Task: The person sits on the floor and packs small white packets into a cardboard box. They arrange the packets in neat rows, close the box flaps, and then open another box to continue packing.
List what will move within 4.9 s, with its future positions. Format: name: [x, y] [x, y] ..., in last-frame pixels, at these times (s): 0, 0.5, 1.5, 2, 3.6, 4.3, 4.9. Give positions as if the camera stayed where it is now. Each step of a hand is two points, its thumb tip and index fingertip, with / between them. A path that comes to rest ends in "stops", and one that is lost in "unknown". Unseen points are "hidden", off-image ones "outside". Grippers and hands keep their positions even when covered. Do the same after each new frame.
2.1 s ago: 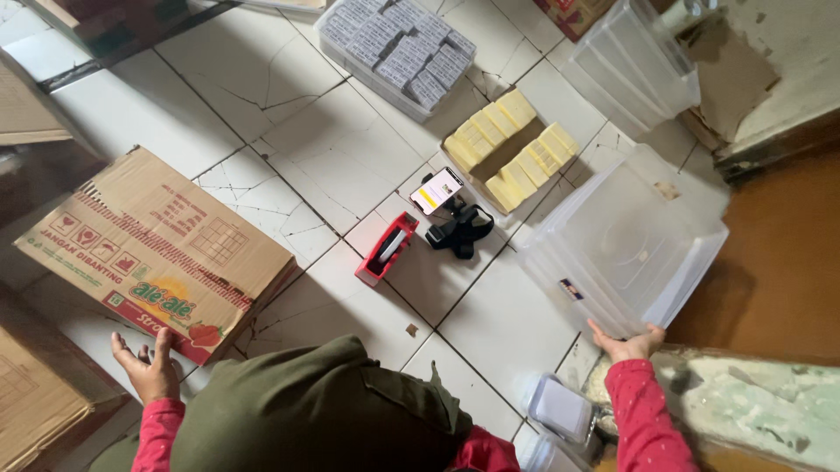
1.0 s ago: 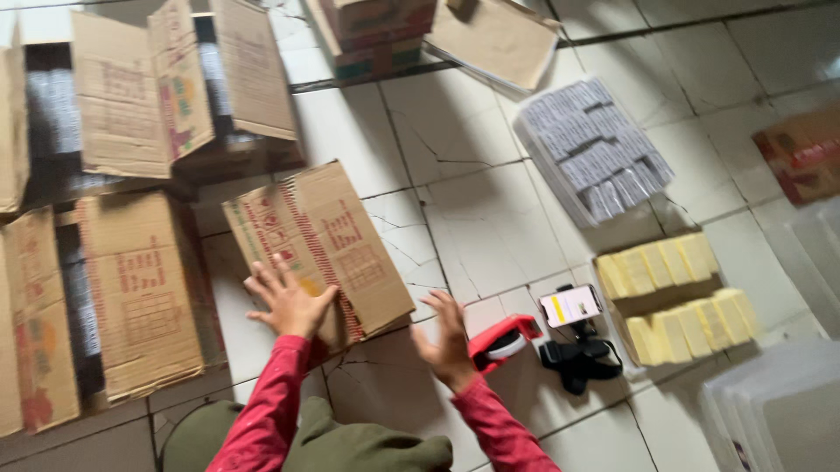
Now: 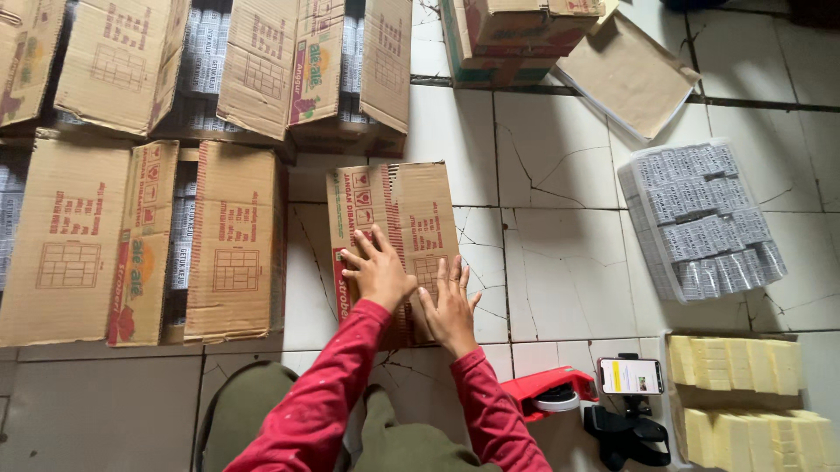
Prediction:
brown ale-ale cardboard box: [394, 249] [404, 257] [410, 262] [394, 274] [348, 340] [341, 384] [350, 375]
red tape dispenser: [549, 392] [549, 392] [559, 469] [574, 464] stops
clear plastic tray of white packets: [701, 220] [701, 220] [701, 220] [701, 220] [601, 207] [527, 248] [513, 253]
left hand: [405, 285]/[371, 230] [330, 283]/[306, 242] [330, 310]/[289, 273] [299, 313]/[282, 286] [252, 404]/[235, 376] [243, 458]/[223, 426] [292, 423]/[220, 387]
right hand: [421, 291]/[441, 262] [509, 294]/[526, 260] outside/[532, 457] [590, 320]/[606, 303] [607, 228]/[611, 226] [487, 243]/[487, 250] [418, 391]/[450, 328]

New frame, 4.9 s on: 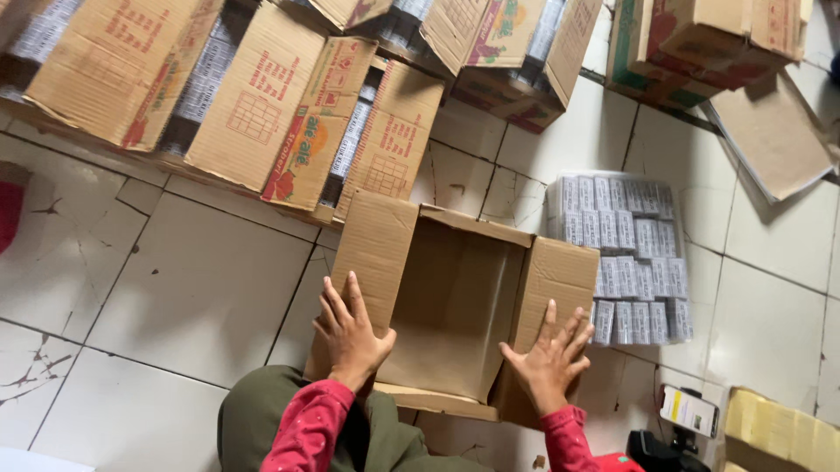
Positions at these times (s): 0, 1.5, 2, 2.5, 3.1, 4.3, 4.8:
brown ale-ale cardboard box: [453, 309] [459, 349] [457, 345] [454, 317] [468, 320] [460, 315] [459, 308]
left hand: [389, 332]/[348, 275] [401, 363]/[356, 309] [397, 372]/[366, 322] [417, 409]/[423, 399] [420, 370]/[380, 309] [406, 359]/[416, 314] [531, 424]/[590, 379]
right hand: [501, 348]/[557, 301] [687, 450]/[685, 463] unknown

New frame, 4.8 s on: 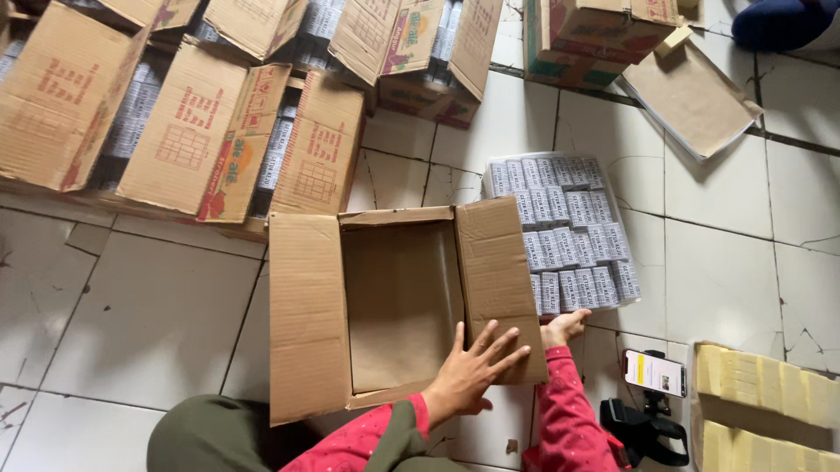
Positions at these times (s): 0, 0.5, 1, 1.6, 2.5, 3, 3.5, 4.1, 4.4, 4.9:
brown ale-ale cardboard box: [403, 304] [399, 304] [407, 291] [406, 289] [408, 286] [403, 280] stops
clear plastic tray of white packets: [562, 233] [575, 205] [574, 236] [570, 273] stops
left hand: [485, 408]/[528, 350] [474, 385]/[507, 346] [494, 364]/[508, 325] [467, 363]/[470, 308] [322, 336]/[282, 296] [267, 341]/[241, 315] [273, 341]/[250, 312] [278, 343]/[258, 315] stops
right hand: [592, 312]/[579, 314] [631, 278]/[616, 274] [603, 309]/[594, 307] [510, 382]/[534, 359] [501, 315]/[503, 296] [588, 254]/[595, 246] [624, 279]/[622, 261] [659, 308]/[660, 298] [628, 323]/[632, 320] [625, 266]/[642, 256]

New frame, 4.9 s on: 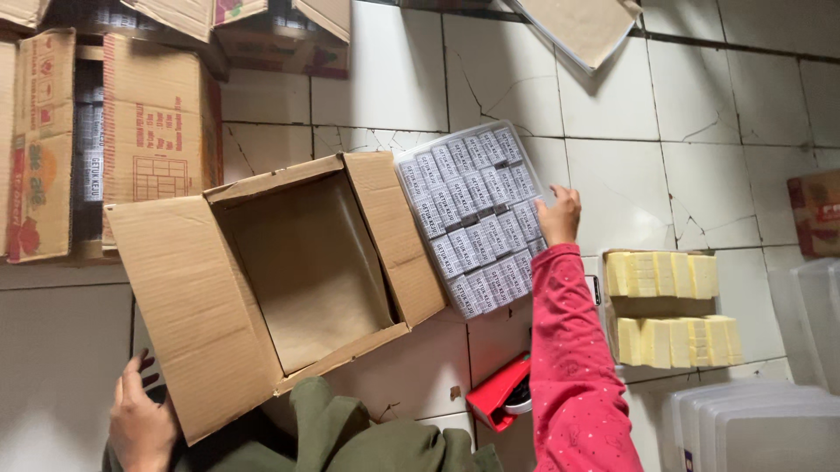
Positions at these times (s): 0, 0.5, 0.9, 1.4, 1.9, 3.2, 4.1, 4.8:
small bundle of white printed packets: hidden hidden hidden hidden hidden [483, 146] [487, 143] [504, 127]
left hand: [180, 377]/[144, 351] [175, 384]/[148, 352] [157, 395]/[149, 352] [159, 393]/[153, 352] [154, 395]/[154, 352] [157, 387]/[157, 349] [157, 386]/[159, 353] [161, 395]/[159, 354]
right hand: [533, 199]/[547, 185] [546, 215]/[556, 200] [557, 237]/[561, 222] [509, 146]/[491, 126] [524, 138]/[491, 133] [485, 195]/[482, 155] [502, 144]/[503, 134] [494, 121]/[494, 124]

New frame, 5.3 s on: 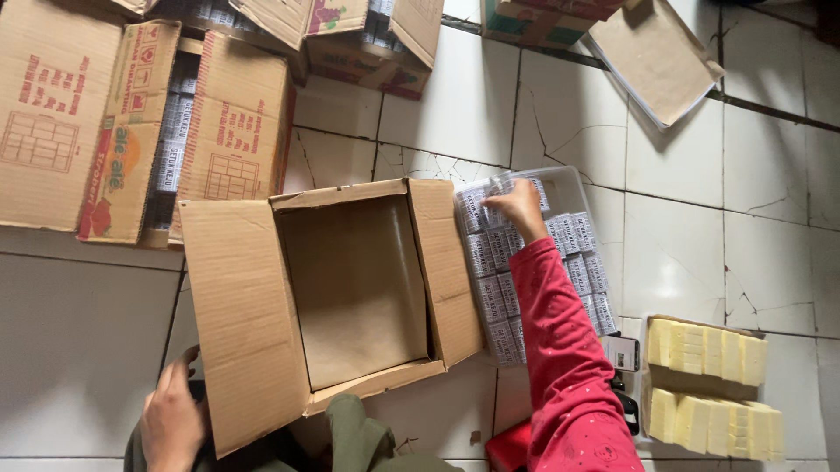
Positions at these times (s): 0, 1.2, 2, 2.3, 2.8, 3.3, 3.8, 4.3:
bunch of white printed packets: [524, 197] [524, 197] [524, 197] [527, 191] [518, 198] [520, 197] [421, 284] [320, 360]
small bundle of white printed packets: [500, 194] hidden hidden hidden hidden hidden [541, 201] [541, 201]
left hand: [200, 392]/[197, 350] [195, 392]/[197, 347] [190, 386]/[198, 347] [192, 386]/[199, 348] [187, 385]/[199, 350] [155, 379]/[147, 366] [319, 413]/[329, 409] [320, 403]/[322, 421]
right hand: [481, 202]/[493, 190] [549, 196]/[542, 191] [539, 194]/[542, 188] [522, 199]/[529, 197] [542, 201]/[551, 195] [517, 204]/[521, 201] [436, 300]/[423, 282] [312, 369]/[329, 367]

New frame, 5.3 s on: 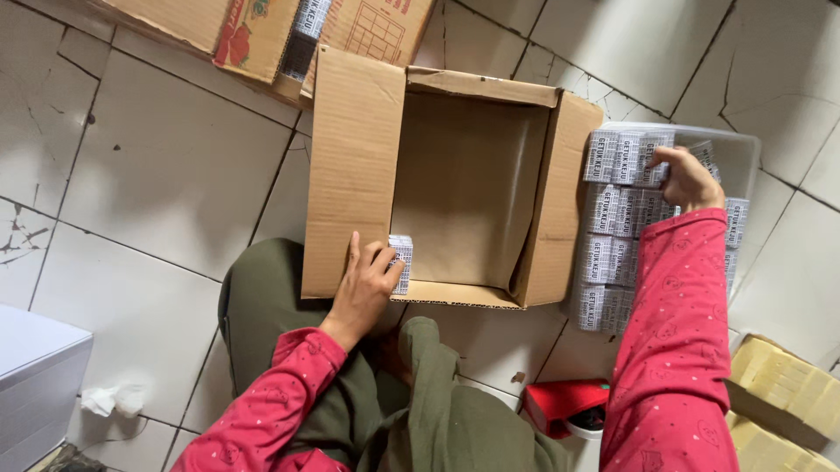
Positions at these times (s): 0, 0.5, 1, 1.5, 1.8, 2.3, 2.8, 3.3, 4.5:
bunch of white printed packets: [655, 159] [455, 238] [420, 262] stops
bunch of white printed packets: [627, 157] [627, 157] [627, 157] [630, 158] [633, 154] [689, 161] [444, 265] stops
bunch of white printed packets: [601, 156] [601, 156] [601, 156] [601, 156] [601, 156] [601, 156] [601, 156] [607, 152] [468, 270]
left hand: [389, 274]/[399, 267] [387, 270]/[405, 250] [389, 276]/[422, 234] [411, 272]/[424, 242] [412, 272]/[425, 242] [413, 270]/[425, 240] [414, 268]/[426, 231] [419, 270]/[430, 234] [447, 306]/[455, 302]
right hand: [646, 159]/[646, 153] [453, 246]/[448, 217] [419, 272]/[429, 266] [623, 158]/[625, 156] [621, 152]/[628, 150] [689, 181]/[677, 174] [432, 261]/[438, 247] [598, 161]/[608, 156] [467, 268]/[462, 246]

